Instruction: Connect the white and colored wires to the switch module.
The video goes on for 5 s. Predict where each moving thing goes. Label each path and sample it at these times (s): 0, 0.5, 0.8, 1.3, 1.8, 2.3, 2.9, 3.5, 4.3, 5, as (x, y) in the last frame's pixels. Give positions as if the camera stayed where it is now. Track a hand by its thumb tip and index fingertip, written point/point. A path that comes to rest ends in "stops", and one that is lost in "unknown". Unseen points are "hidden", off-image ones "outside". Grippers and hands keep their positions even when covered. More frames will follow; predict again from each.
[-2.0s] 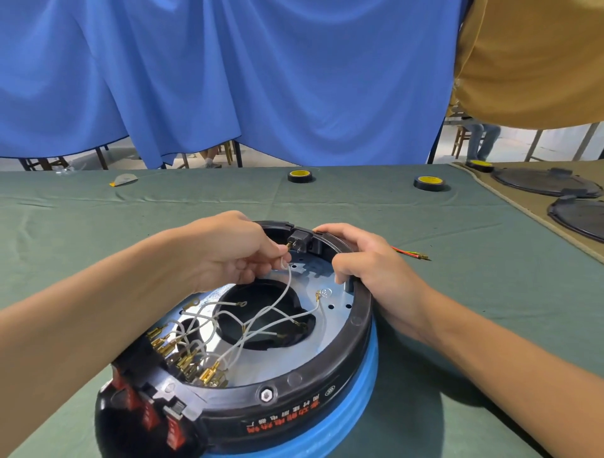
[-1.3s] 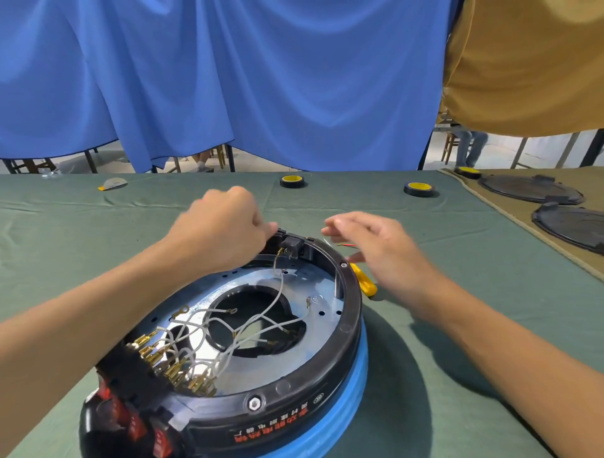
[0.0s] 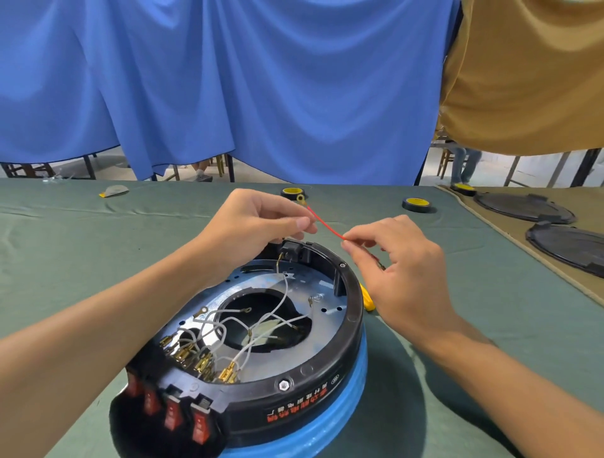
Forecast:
red wire with brass terminals: (327, 226) (321, 222) (322, 213) (361, 221) (290, 275) (296, 213) (293, 254) (265, 310) (268, 306) (269, 301)
left hand: (305, 223)/(314, 225) (292, 197)/(296, 205) (285, 193)/(286, 203) (303, 191)/(306, 226) (319, 227)/(314, 239) (289, 215)/(296, 221) (295, 245)/(298, 251) (284, 254)/(278, 273) (285, 255)/(286, 258) (283, 230)/(272, 248)
right hand: (350, 240)/(350, 240) (346, 239)/(347, 235) (359, 231)/(368, 210) (413, 196)/(414, 187) (313, 221)/(319, 212) (335, 216)/(328, 221) (344, 241)/(327, 245) (344, 244)/(325, 248) (312, 269)/(293, 246) (319, 237)/(305, 235)

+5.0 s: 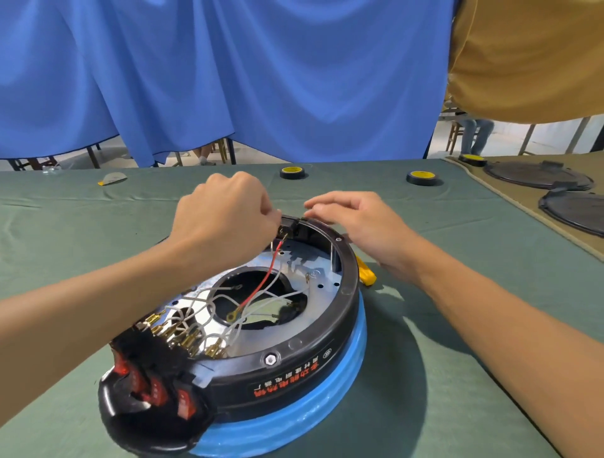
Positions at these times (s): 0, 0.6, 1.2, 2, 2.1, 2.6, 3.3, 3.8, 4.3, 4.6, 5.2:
black and blue electric cooker base: (242, 330) (243, 331) (240, 337) (250, 330) (253, 321) (261, 323) (274, 326) (277, 327) (276, 328) (276, 329) (270, 330)
yellow-green wire with ring terminal: hidden (369, 242) (314, 205) (297, 224) (296, 225) (267, 238) (253, 233) hidden hidden hidden hidden
left hand: (276, 205)/(266, 225) (289, 221)/(294, 216) (286, 220)/(273, 227) (278, 211)/(272, 224) (273, 209)/(266, 220) (272, 212)/(266, 214) (270, 213)/(254, 214) (270, 213)/(255, 215) (268, 210)/(257, 215) stops
right hand: (315, 211)/(300, 210) (373, 237)/(375, 243) (322, 209)/(309, 207) (298, 229)/(295, 207) (297, 230)/(294, 211) (264, 240)/(263, 234) (264, 234)/(261, 239) (267, 237)/(263, 242) (264, 232)/(262, 240) (264, 231)/(262, 237) (260, 228)/(262, 225)

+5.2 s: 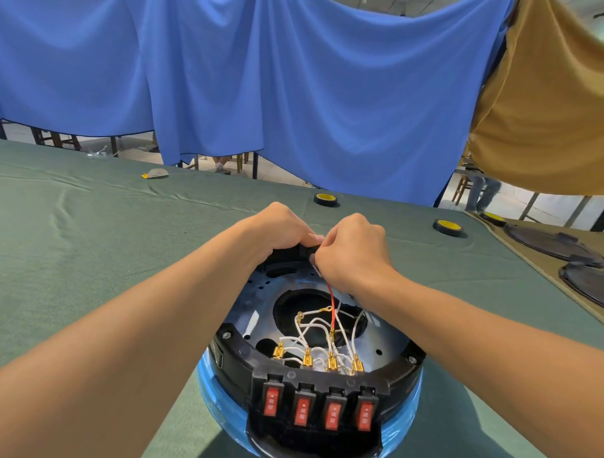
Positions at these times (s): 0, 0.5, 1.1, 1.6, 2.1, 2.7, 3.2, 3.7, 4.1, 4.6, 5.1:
black and blue electric cooker base: (313, 349) (317, 349) (316, 349) (310, 352) (300, 345) (300, 321) (299, 322) (298, 315) (297, 279) (301, 251) (304, 246)
yellow-green wire with ring terminal: hidden hidden hidden (340, 277) (340, 277) (358, 263) (363, 254) (370, 243) (378, 230) stops
yellow-handled screwdriver: (430, 312) (430, 312) (430, 312) (430, 312) (430, 312) (430, 312) (430, 312) (430, 312) (430, 312) (423, 294) (419, 282)
left hand: (325, 239)/(308, 238) (326, 238)/(313, 238) (319, 240)/(310, 240) (331, 239)/(335, 247) (350, 232)/(333, 232) (351, 260)/(339, 264) (349, 252)/(342, 258) (355, 249)/(348, 255) (344, 235)/(326, 251) (335, 283)/(325, 260) (342, 267)/(341, 238)
right hand: (319, 251)/(319, 249) (329, 260)/(318, 261) (317, 253)/(318, 249) (339, 230)/(343, 245) (359, 264)/(343, 252) (376, 266)/(367, 248) (378, 267)/(369, 258) (382, 266)/(369, 251) (369, 246)/(366, 234) (389, 279)/(389, 276) (412, 278)/(416, 288)

